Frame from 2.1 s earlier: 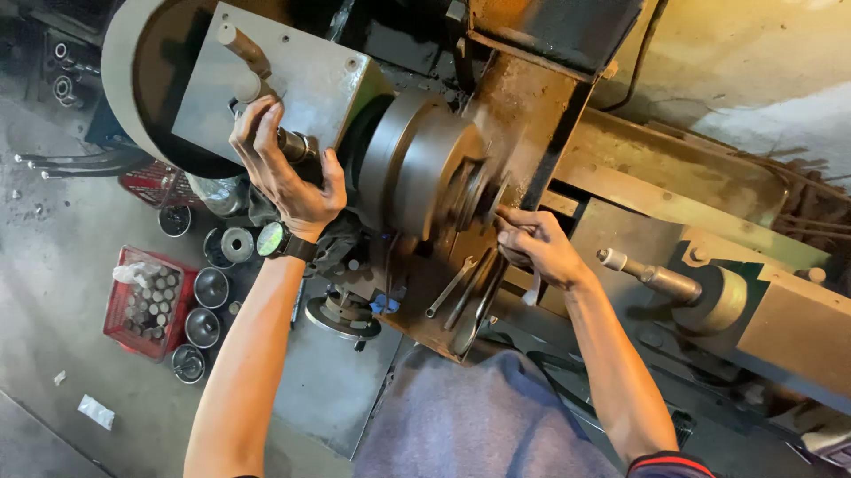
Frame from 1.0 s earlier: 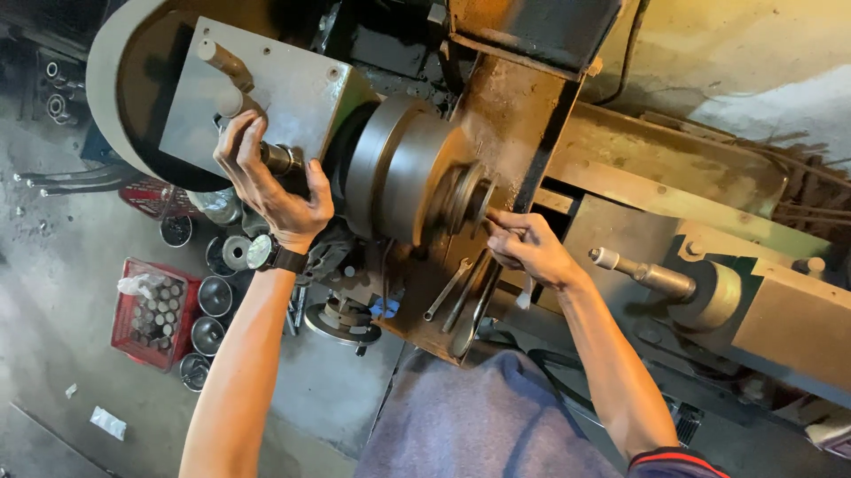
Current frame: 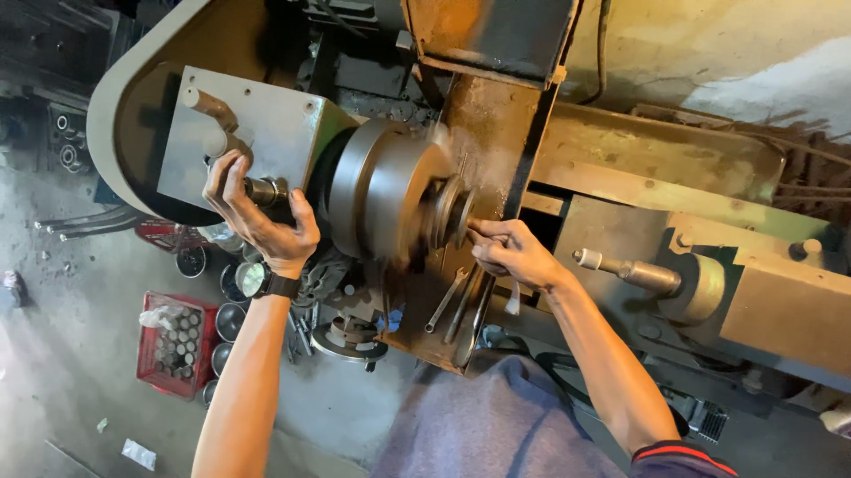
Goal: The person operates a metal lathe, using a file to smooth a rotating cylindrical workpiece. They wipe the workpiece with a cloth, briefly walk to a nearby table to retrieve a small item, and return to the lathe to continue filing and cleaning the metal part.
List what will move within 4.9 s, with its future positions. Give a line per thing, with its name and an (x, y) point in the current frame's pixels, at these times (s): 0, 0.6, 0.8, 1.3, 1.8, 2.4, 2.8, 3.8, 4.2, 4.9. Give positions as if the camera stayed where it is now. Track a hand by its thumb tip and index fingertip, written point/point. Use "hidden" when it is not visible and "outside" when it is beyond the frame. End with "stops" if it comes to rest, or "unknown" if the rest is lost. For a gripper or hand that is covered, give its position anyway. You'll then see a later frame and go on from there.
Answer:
thin file with pale end: (495, 247) (494, 246) (492, 245) (492, 244) (493, 245) (496, 247) (493, 244) (611, 342) outside hidden
left hand: (297, 189)/(242, 156) (295, 186)/(241, 154) (296, 188)/(243, 155) (295, 188)/(244, 155) (295, 185)/(243, 152) (295, 186)/(243, 152) (295, 184)/(239, 152) (421, 367)/(389, 325) (602, 472)/(638, 440) (549, 405)/(569, 363)
right hand: (476, 249)/(482, 250) (476, 250)/(469, 243) (475, 250)/(480, 247) (476, 249)/(476, 248) (475, 249)/(469, 245) (477, 252)/(461, 230) (474, 250)/(475, 246) (599, 347)/(608, 332) outside (784, 336)/(792, 342)

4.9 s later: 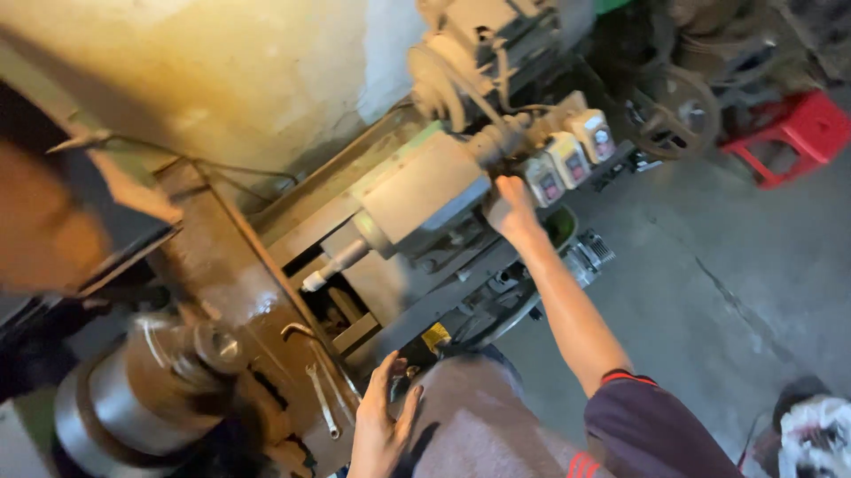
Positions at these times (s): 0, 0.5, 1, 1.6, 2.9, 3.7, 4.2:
grey-brown cloth rag: outside outside outside outside (321, 313) (303, 363) (298, 360)
metal workpiece with rod: (210, 348) (210, 348) (210, 348) (210, 348) (220, 352) (241, 348) (216, 352)
left hand: (417, 391)/(393, 353) outside outside outside (47, 377)/(43, 373) (238, 460)/(214, 461) outside/(272, 467)
right hand: (493, 195)/(500, 192) (473, 340)/(460, 322) (411, 400)/(389, 387) outside (289, 356)/(240, 310) (283, 356)/(251, 328) (280, 351)/(244, 336)

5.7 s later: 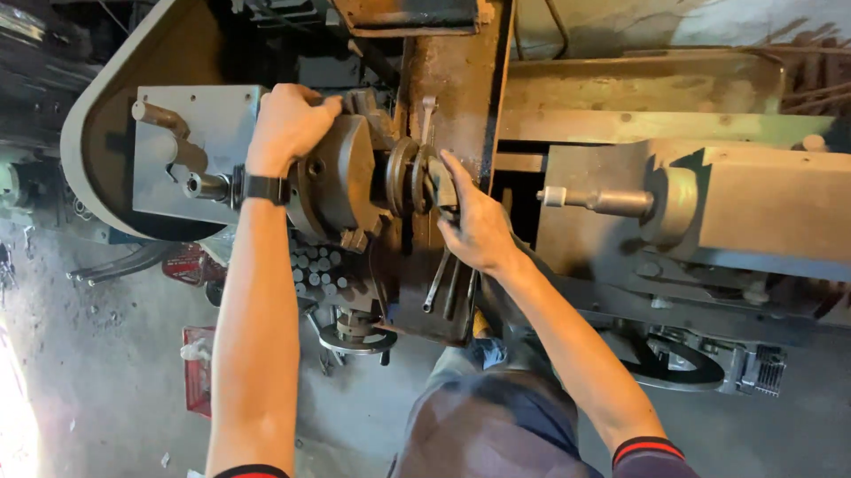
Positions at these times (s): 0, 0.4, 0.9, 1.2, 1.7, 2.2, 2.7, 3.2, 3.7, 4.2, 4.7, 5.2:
grey-brown cloth rag: (447, 193) (454, 191) (454, 192) (481, 209) (460, 193) (366, 435) (236, 386) (216, 328) (198, 296) (165, 285) (258, 307) hidden
shiny steel cylindrical pin: (205, 186) (205, 186) (205, 186) (205, 186) (205, 186) (205, 186) (207, 199) (185, 212) (245, 291) (298, 290) (513, 350) (535, 432)
left hand: (339, 105)/(314, 105) (337, 231)/(304, 223) (295, 188)/(284, 167) (336, 96)/(320, 91) (325, 103)/(305, 105) (384, 343)/(405, 328) (255, 423)/(246, 370) (260, 351)/(271, 340) (200, 287)/(210, 284) (148, 283)/(154, 278) (264, 286)/(247, 278) outside/(581, 455)
right hand: (444, 220)/(454, 152) (451, 219)/(450, 172) (445, 213)/(446, 179) (482, 205)/(477, 195) (448, 213)/(450, 176) outside/(338, 450) (177, 220)/(190, 166) (147, 214)/(184, 207) (223, 284)/(230, 288) (288, 311)/(294, 282) (527, 357)/(519, 344) (558, 462)/(537, 423)

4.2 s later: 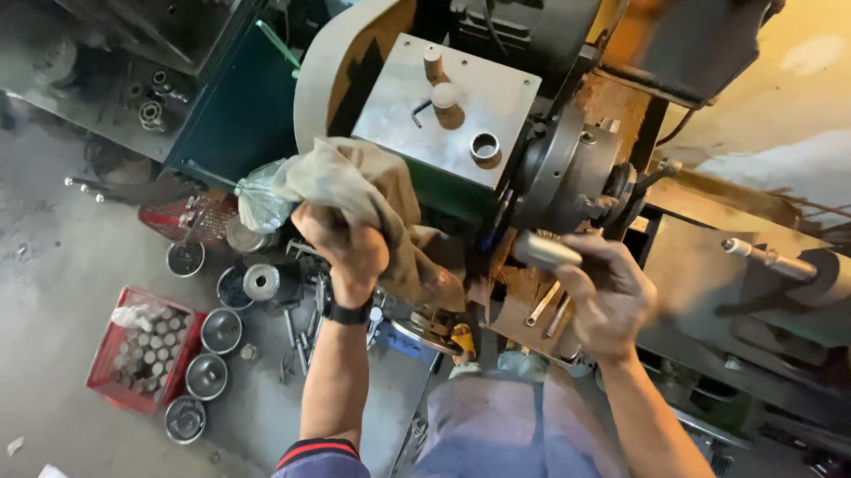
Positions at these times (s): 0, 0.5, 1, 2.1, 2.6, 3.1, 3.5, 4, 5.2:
grey-brown cloth rag: (372, 210) (458, 261) hidden hidden hidden hidden hidden hidden hidden
shiny steel cylindrical pin: (548, 252) (615, 375) (710, 437) outside outside outside outside hidden hidden
left hand: (358, 202)/(358, 200) (468, 243)/(459, 230) (757, 476)/(780, 458) outside outside outside unknown
right hand: (564, 265)/(571, 242) (640, 382)/(626, 369) (733, 468)/(702, 432) outside outside outside unknown

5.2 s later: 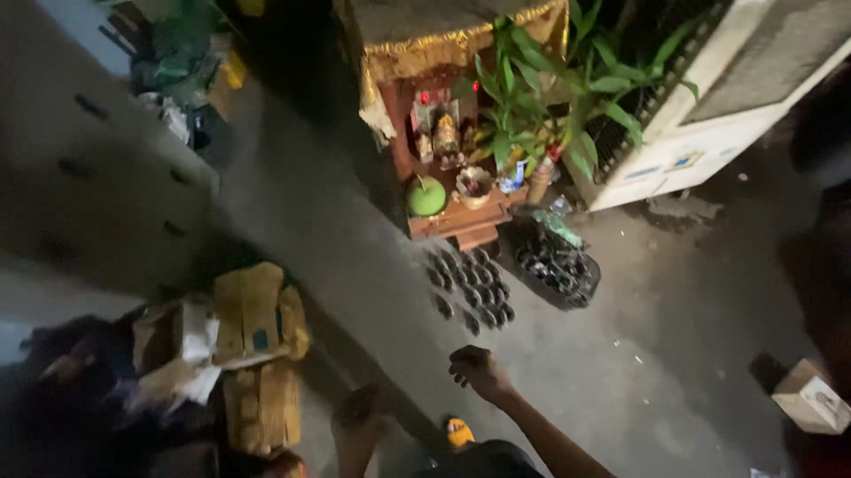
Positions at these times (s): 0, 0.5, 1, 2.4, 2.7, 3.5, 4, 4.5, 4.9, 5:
shiny steel cylindrical pin: hidden (283, 179) (357, 36) outside (408, 68) (436, 441) outside outside hidden hidden
left hand: (375, 405)/(372, 400) (300, 174)/(290, 175) (365, 33)/(367, 33) outside (408, 66)/(415, 69) (433, 431)/(436, 443) outside outside unknown
right hand: (456, 359)/(453, 357) (398, 204)/(391, 210) (404, 95)/(407, 91) outside (376, 41)/(393, 49) (424, 442)/(416, 429) outside outside unknown

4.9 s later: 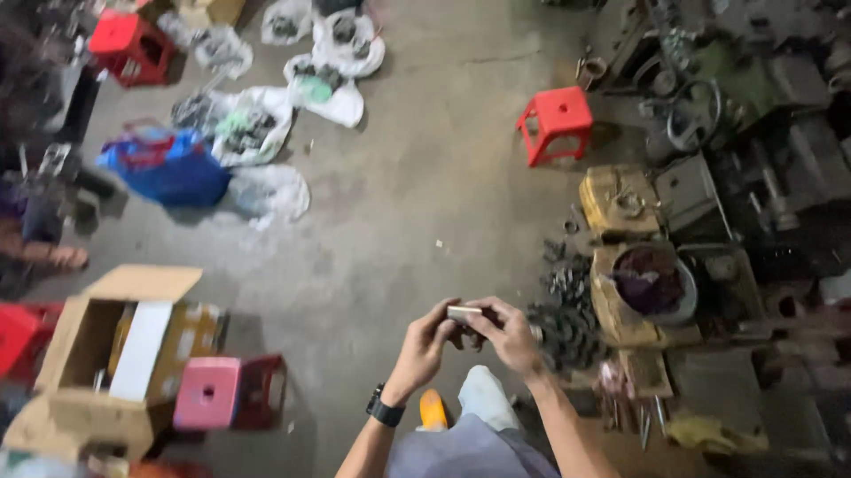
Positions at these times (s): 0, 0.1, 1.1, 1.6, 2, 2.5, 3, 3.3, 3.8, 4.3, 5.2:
shiny steel cylindrical pin: (464, 312) (478, 247) outside outside outside outside outside outside outside outside outside
left hand: (450, 319)/(458, 301) (467, 254)/(473, 237) outside outside outside outside outside outside outside outside outside
right hand: (469, 316)/(461, 310) (485, 250)/(479, 246) outside outside outside outside outside outside outside outside outside

